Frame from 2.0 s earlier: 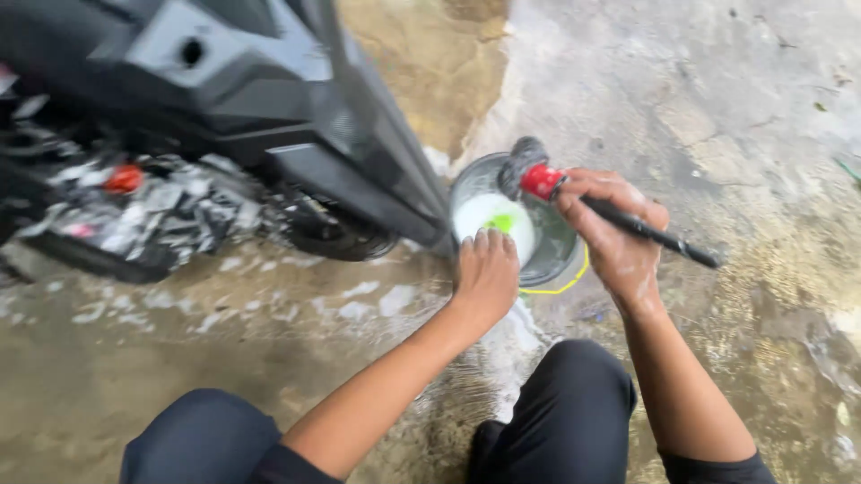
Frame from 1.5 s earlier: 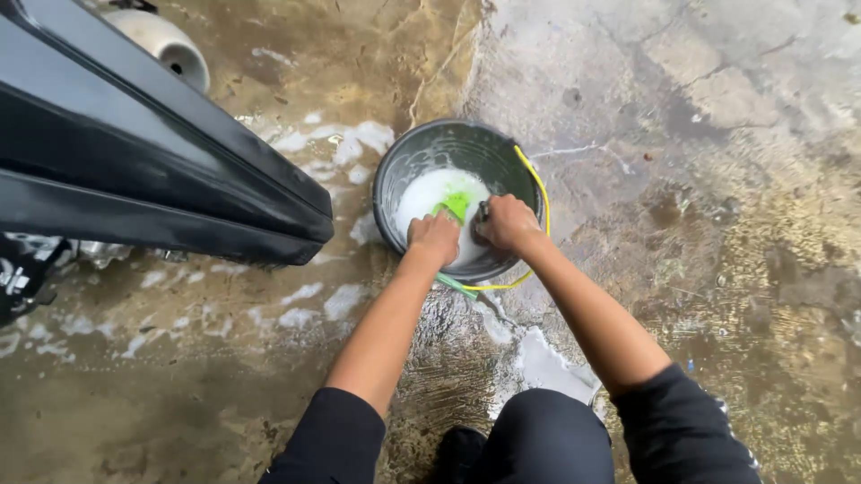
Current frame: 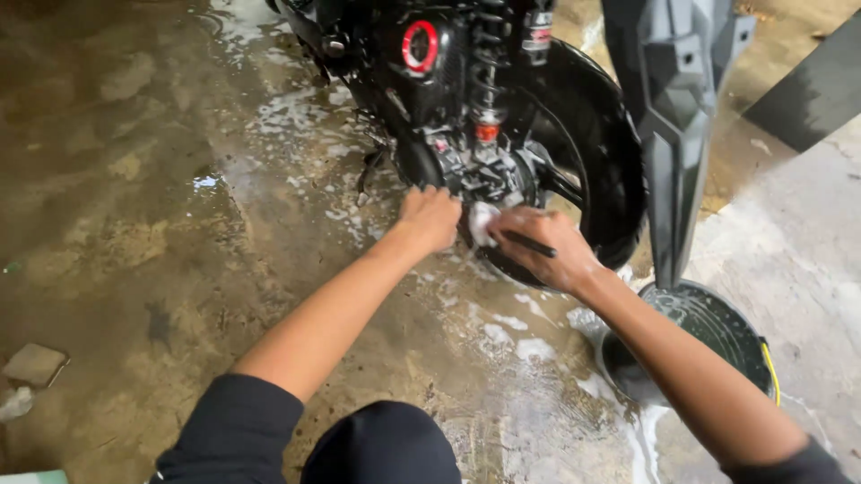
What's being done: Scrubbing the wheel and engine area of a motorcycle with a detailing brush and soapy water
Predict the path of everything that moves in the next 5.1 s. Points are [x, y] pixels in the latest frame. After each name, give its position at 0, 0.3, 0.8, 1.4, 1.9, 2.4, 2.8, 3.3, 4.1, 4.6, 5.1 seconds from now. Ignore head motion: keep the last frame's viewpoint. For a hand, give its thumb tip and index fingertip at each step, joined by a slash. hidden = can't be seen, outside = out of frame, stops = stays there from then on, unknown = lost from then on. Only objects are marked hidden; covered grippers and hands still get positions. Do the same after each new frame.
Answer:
black detailing brush with red collar: [511, 235] [461, 142] [464, 150] [473, 168] [462, 145] [467, 171] [451, 156] [448, 150] [470, 172] [457, 174] [461, 151]
left hand: [453, 228]/[448, 211] [421, 196]/[420, 175] [434, 192]/[432, 165] [441, 186]/[433, 155] [427, 197]/[424, 151] [437, 201]/[432, 151] [433, 206]/[423, 154] [436, 210]/[427, 159] [441, 195]/[433, 137] [417, 214]/[425, 156] [407, 210]/[417, 167]
right hand: [492, 238]/[489, 230] [441, 147]/[444, 137] [442, 152]/[447, 144] [459, 167]/[460, 165] [454, 157]/[454, 151] [455, 180]/[461, 169] [435, 161]/[445, 156] [429, 154]/[432, 148] [450, 165]/[455, 166] [443, 163]/[449, 162] [442, 138]/[442, 139]

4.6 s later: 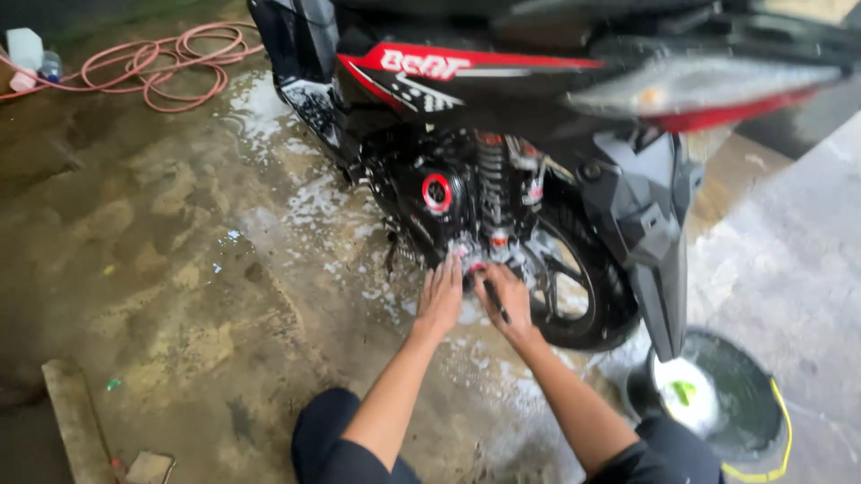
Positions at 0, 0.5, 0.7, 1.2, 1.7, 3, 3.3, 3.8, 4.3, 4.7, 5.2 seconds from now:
black detailing brush with red collar: [488, 288] [492, 281] [490, 294] [490, 263] [484, 257] [497, 239] [511, 269] [507, 262] [506, 277] [494, 260] [500, 291]
left hand: [455, 305]/[455, 258] [447, 306]/[450, 268] [452, 306]/[452, 265] [462, 302]/[452, 266] [469, 316]/[451, 267] [450, 308]/[450, 266] [448, 308]/[452, 264] [448, 306]/[450, 264] [448, 305]/[452, 266] [449, 307]/[452, 266] [451, 312]/[451, 267]
right hand: [476, 281]/[480, 278] [475, 273]/[475, 273] [474, 287]/[476, 286] [473, 255]/[474, 257] [469, 257]/[471, 257] [480, 241]/[487, 243] [498, 265]/[502, 266] [492, 253]/[495, 258] [492, 267]/[494, 272] [486, 261]/[490, 263] [487, 284]/[490, 287]

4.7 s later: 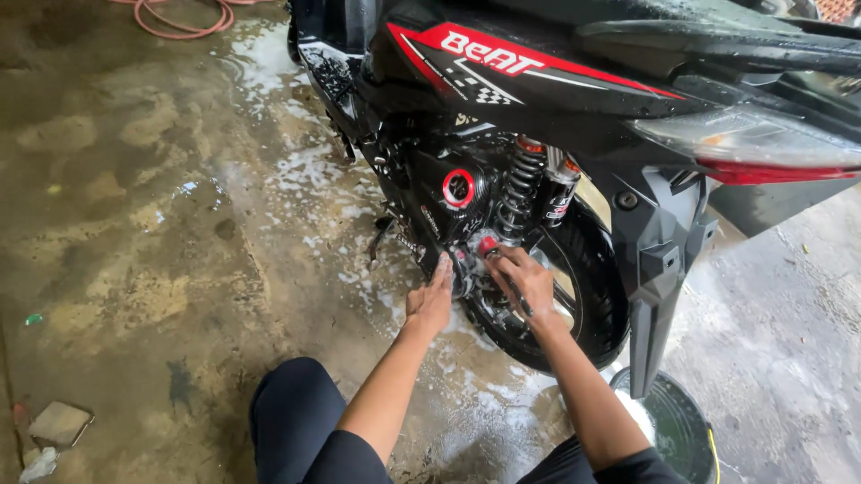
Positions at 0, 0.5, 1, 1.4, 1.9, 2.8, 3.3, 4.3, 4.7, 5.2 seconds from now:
black detailing brush with red collar: [499, 266] [495, 298] [494, 289] [499, 283] [485, 299] [462, 333] [493, 283] [488, 301] [478, 322] [487, 304]
right hand: [492, 266]/[494, 268] [482, 289]/[484, 292] [486, 276]/[487, 278] [488, 274]/[490, 281] [476, 286]/[480, 290] [452, 325]/[454, 329] [472, 283]/[478, 282] [481, 307]/[479, 306] [474, 331]/[471, 323] [479, 316]/[476, 305]

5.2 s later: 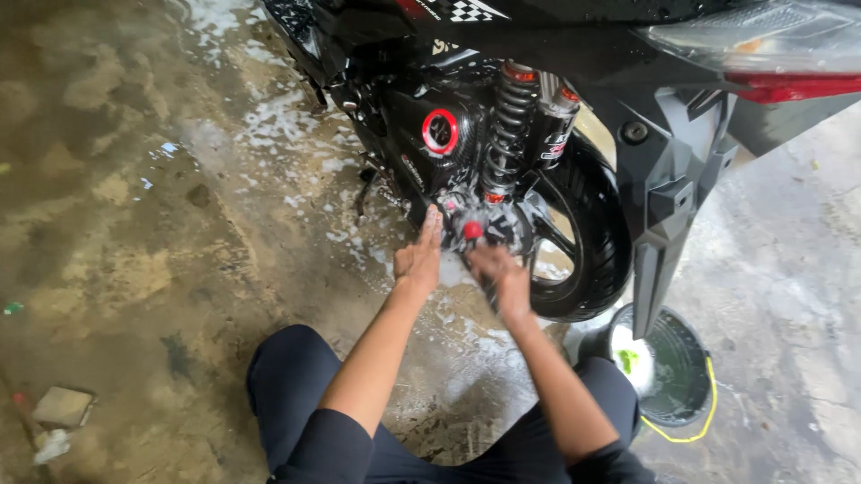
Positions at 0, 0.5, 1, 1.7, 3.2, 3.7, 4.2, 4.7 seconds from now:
black detailing brush with red collar: [480, 257] [494, 221] [471, 285] [524, 218] [486, 187] [477, 183] [481, 195] [485, 189]
right hand: [473, 270]/[469, 258] [482, 224]/[479, 218] [461, 287]/[463, 287] [514, 212]/[516, 210] [480, 184]/[475, 175] [461, 194]/[461, 187] [469, 194]/[465, 186] [471, 197]/[467, 192]

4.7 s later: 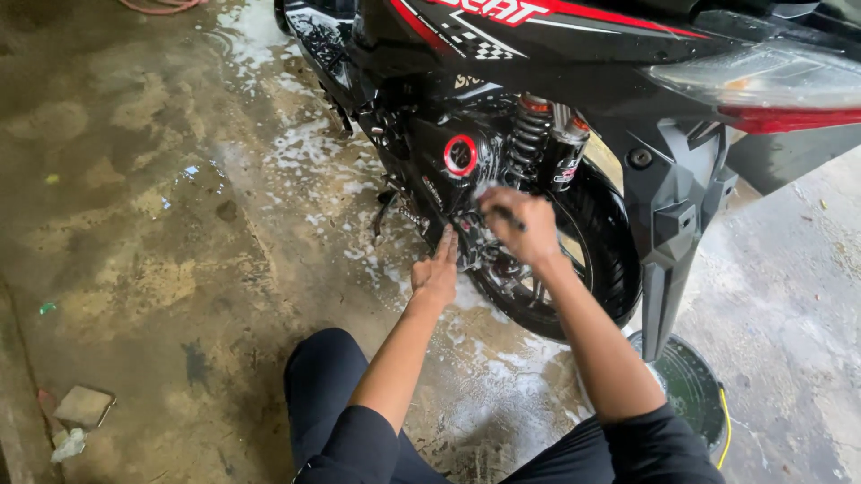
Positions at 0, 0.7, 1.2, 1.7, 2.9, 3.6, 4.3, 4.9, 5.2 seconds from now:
black detailing brush with red collar: [499, 210] [482, 250] [484, 139] [480, 131] [393, 105] [478, 131] [505, 194] [521, 209] [532, 158]
left hand: [444, 285]/[454, 234] [442, 280]/[452, 235] [444, 273]/[452, 236] [468, 209]/[454, 146] [448, 207]/[440, 156] [456, 191]/[435, 149] [491, 224]/[455, 189] [500, 240]/[487, 185] [515, 238]/[495, 187]
right hand: [486, 217]/[483, 212] [481, 247]/[473, 234] [476, 148]/[480, 139] [479, 142]/[476, 130] [389, 115]/[384, 103] [465, 135]/[466, 121] [508, 213]/[498, 199] [522, 213]/[514, 201] [537, 150]/[519, 135]

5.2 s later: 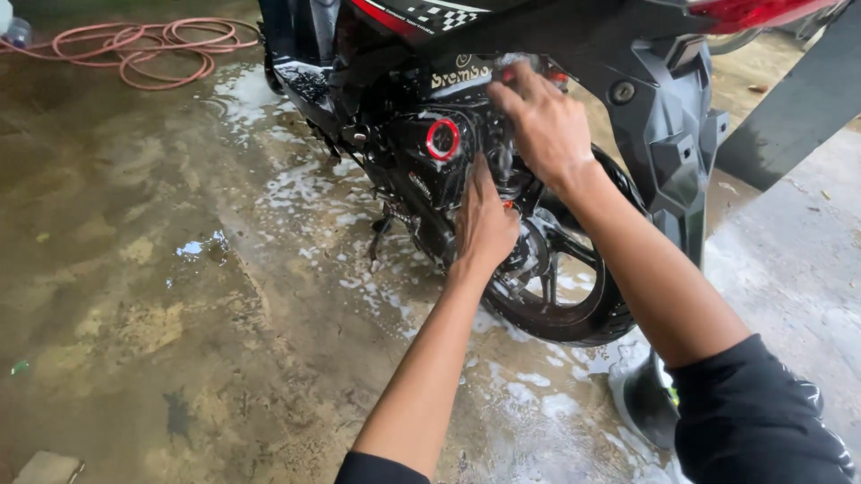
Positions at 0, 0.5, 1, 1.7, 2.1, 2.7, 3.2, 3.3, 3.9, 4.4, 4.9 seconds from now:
black detailing brush with red collar: [510, 110] [497, 189] [501, 225] [484, 280] [498, 221] [477, 268] [485, 281] [488, 280] [560, 294] [544, 280] [630, 362]
left hand: [507, 210]/[478, 156] [509, 256]/[487, 202] [480, 254]/[471, 212] [462, 272]/[451, 223] [468, 265]/[460, 222] [464, 268]/[454, 228] [459, 279]/[457, 245] [464, 279]/[462, 248] [500, 288]/[507, 254] [505, 287]/[505, 252] [588, 343]/[581, 322]
right hand: [514, 102]/[493, 87] [494, 180]/[487, 165] [492, 228]/[491, 222] [477, 267]/[473, 260] [487, 227]/[475, 214] [473, 258]/[467, 248] [479, 272]/[471, 262] [485, 273]/[474, 264] [545, 283]/[537, 273] [539, 277]/[531, 264] [604, 350]/[597, 338]

